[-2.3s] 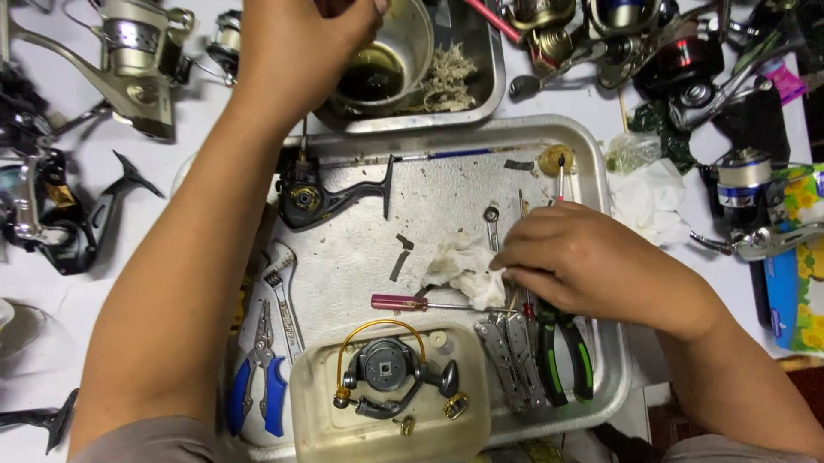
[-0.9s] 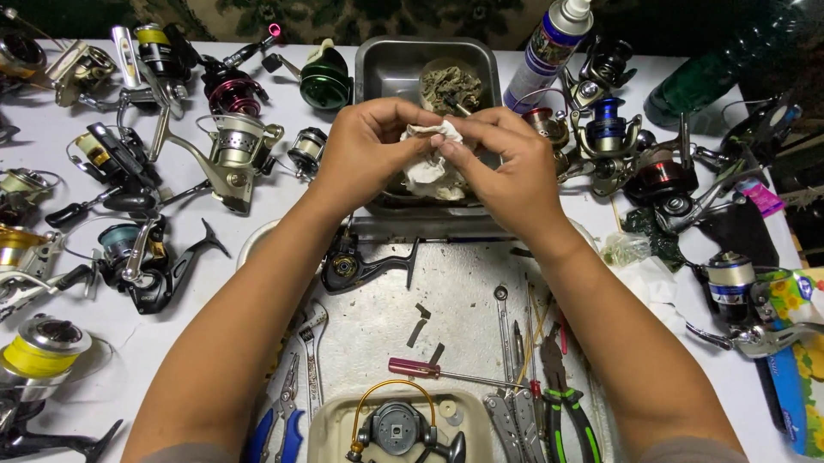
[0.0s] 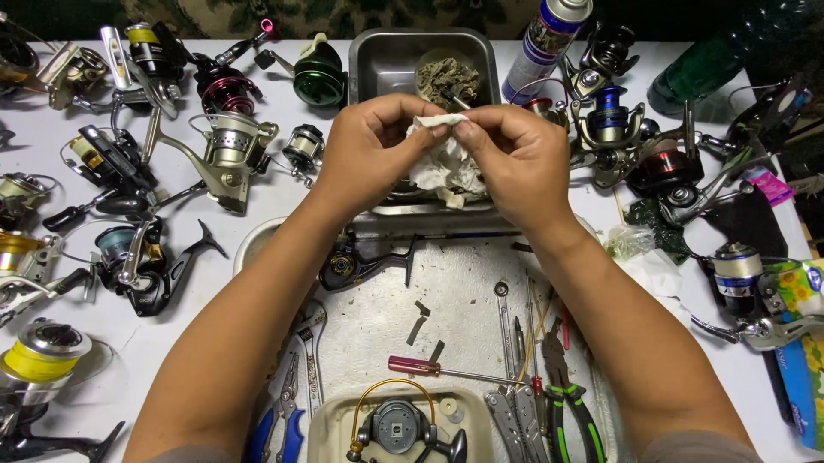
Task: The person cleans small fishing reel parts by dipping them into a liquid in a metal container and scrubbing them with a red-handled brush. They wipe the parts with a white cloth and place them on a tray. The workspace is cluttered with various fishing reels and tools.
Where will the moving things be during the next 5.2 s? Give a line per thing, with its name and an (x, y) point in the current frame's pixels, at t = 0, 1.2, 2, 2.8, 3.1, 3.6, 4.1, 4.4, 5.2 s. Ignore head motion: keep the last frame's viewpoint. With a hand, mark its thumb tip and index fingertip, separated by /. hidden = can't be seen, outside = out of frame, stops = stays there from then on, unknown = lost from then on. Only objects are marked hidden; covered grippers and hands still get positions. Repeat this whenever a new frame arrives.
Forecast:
stained white cloth: (444, 159) (461, 168) (447, 181) (446, 174) (436, 197) (435, 203) (442, 198) (448, 198) (441, 191)
left hand: (440, 128)/(448, 109) (450, 128)/(454, 112) (451, 139)/(454, 133) (449, 145)/(447, 149) (450, 148)/(445, 163) (452, 157)/(442, 171) (454, 163)/(445, 175) (454, 163)/(447, 170) (450, 152)/(453, 146)
right hand: (452, 119)/(450, 115) (464, 123)/(456, 127) (456, 147)/(453, 163) (459, 147)/(465, 172) (453, 159)/(460, 187) (460, 153)/(469, 185) (461, 161)/(469, 180) (467, 151)/(479, 187) (450, 150)/(456, 169)

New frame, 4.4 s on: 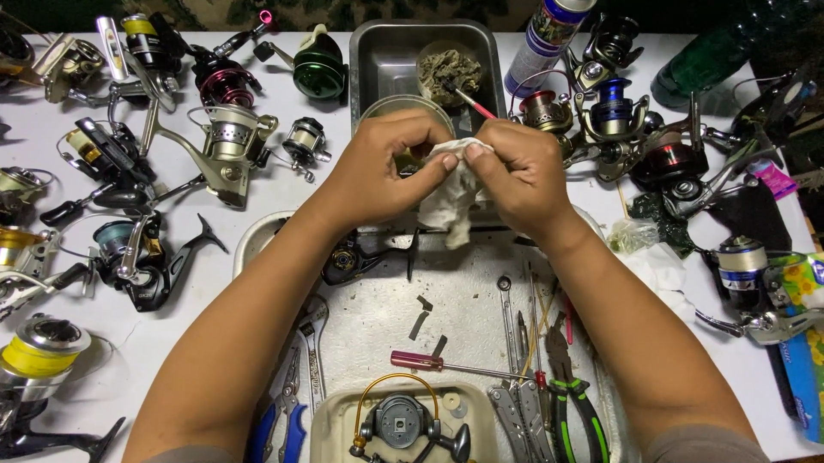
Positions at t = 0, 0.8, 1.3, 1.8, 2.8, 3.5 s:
stained white cloth: (451, 190) (444, 184) (451, 187) (443, 188) (454, 165) (452, 146)
left hand: (457, 155)/(451, 162) (454, 143)/(456, 138) (450, 134)/(448, 141) (451, 134)/(449, 142) (446, 135)/(450, 127) (445, 136)/(450, 109)
right hand: (470, 143)/(482, 179) (453, 142)/(459, 161) (452, 148)/(457, 167) (452, 151)/(458, 170) (508, 110)/(463, 126) (465, 136)/(464, 113)

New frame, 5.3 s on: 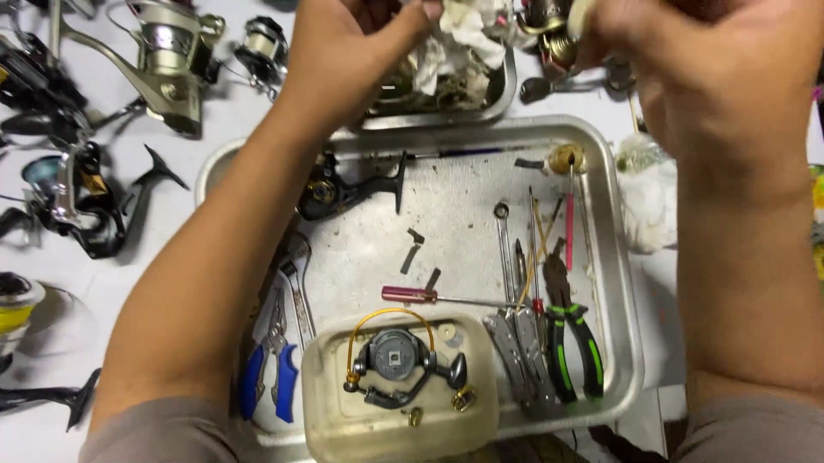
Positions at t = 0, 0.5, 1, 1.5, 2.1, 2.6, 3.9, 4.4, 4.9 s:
stained white cloth: (458, 41) (480, 70) (504, 101) (465, 240) (453, 236) (453, 235) (461, 254) (464, 260) (464, 260)
small cream plastic disc: (579, 17) (499, 207) (444, 339) stops
left hand: (433, 7)/(395, 36) (480, 101)/(457, 105) (514, 84)/(505, 64) (397, 34)/(417, 15) (370, 69)/(377, 75) (368, 61)/(374, 69) (396, 38)/(399, 33) outside outside
right hand: (585, 23)/(618, 31) (471, 351)/(457, 348) (502, 158)/(543, 71) (499, 237)/(481, 223) (484, 241)/(471, 227) (483, 238)/(474, 229) (481, 296)/(470, 274) (466, 10)/outside outside

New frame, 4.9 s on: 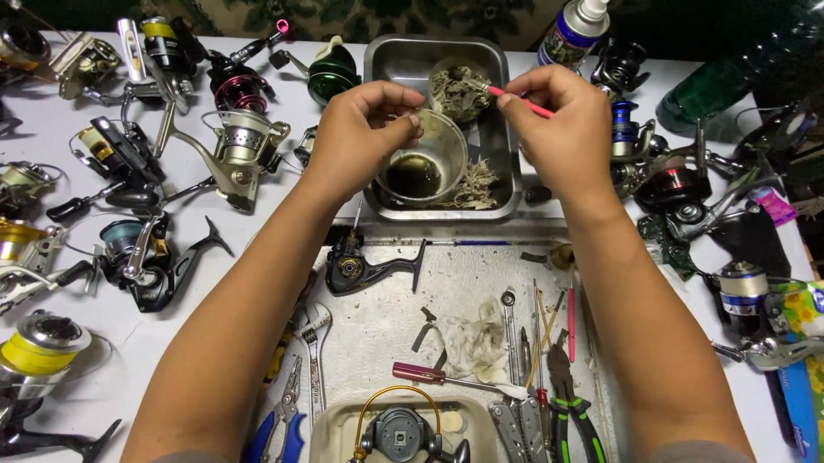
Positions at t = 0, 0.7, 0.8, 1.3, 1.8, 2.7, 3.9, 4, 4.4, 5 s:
red-handled brush: (510, 99) (442, 159) (449, 154) (475, 139) (476, 133) (482, 138) (468, 154) stops
small translucent reel part: (416, 120) (411, 127) (412, 127) (415, 129) (421, 132) (427, 136) (419, 137) stops
left hand: (417, 119)/(423, 104) (414, 132)/(417, 115) (415, 133)/(417, 114) (415, 140)/(421, 108) (422, 146)/(430, 110) (417, 149)/(435, 115) (414, 151)/(427, 114) (412, 154)/(429, 114) (420, 148)/(426, 124) (416, 157)/(426, 120)
right hand: (502, 97)/(506, 94) (435, 172)/(432, 165) (439, 165)/(435, 154) (474, 144)/(469, 139) (474, 137)/(474, 131) (483, 140)/(484, 136) (464, 160)/(464, 152) (461, 158)/(460, 148) (468, 153)/(466, 146) (473, 159)/(467, 153)

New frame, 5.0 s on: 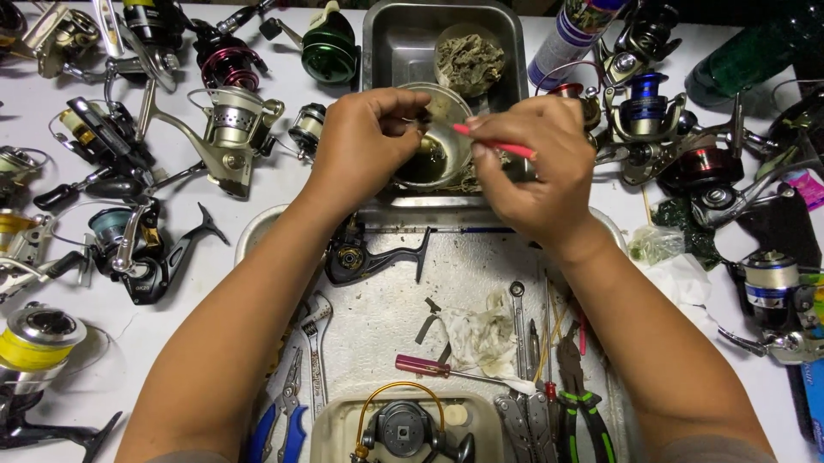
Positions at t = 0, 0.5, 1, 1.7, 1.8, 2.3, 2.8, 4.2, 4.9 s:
stained white cloth: (480, 336) (480, 336) (480, 336) (480, 336) (480, 336) (480, 336) (474, 337) (473, 166) (478, 186)
red-handled brush: (479, 135) (490, 132) (498, 121) (530, 103) (520, 112) (513, 112) (524, 123) stops
left hand: (420, 138)/(431, 98) (419, 135)/(427, 94) (420, 132)/(426, 91) (422, 120)/(434, 103) (425, 121)/(435, 110) (438, 131)/(448, 114) (435, 118)/(443, 112) (489, 150)/(491, 76) (477, 161)/(488, 149)
right hand: (482, 143)/(476, 136) (485, 138)/(479, 130) (494, 128)/(489, 117) (525, 111)/(537, 99) (522, 114)/(529, 112) (513, 115)/(524, 107) (476, 352)/(477, 315) (483, 154)/(493, 124) (495, 156)/(494, 148)

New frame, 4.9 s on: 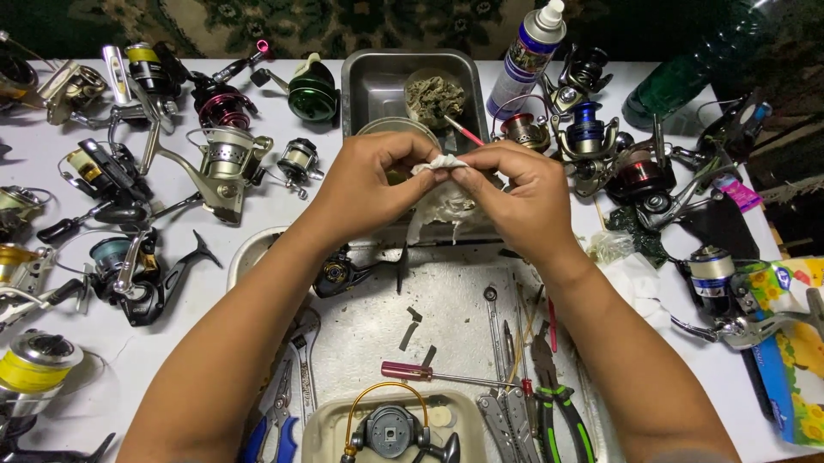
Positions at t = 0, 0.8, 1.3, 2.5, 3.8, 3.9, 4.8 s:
stained white cloth: (442, 195) (438, 204) (446, 212) (451, 223) (453, 240) stops
left hand: (440, 175)/(447, 164) (438, 174)/(447, 159) (447, 176)/(452, 174) (451, 190)/(452, 192) (448, 188)/(448, 194) (448, 190)/(446, 198) (447, 194)/(440, 211)
right hand: (454, 170)/(452, 164) (450, 175)/(446, 185) (451, 182)/(451, 197) (461, 188)/(466, 214) (452, 201)/(458, 225) (459, 194)/(456, 217) (455, 197)/(468, 223)

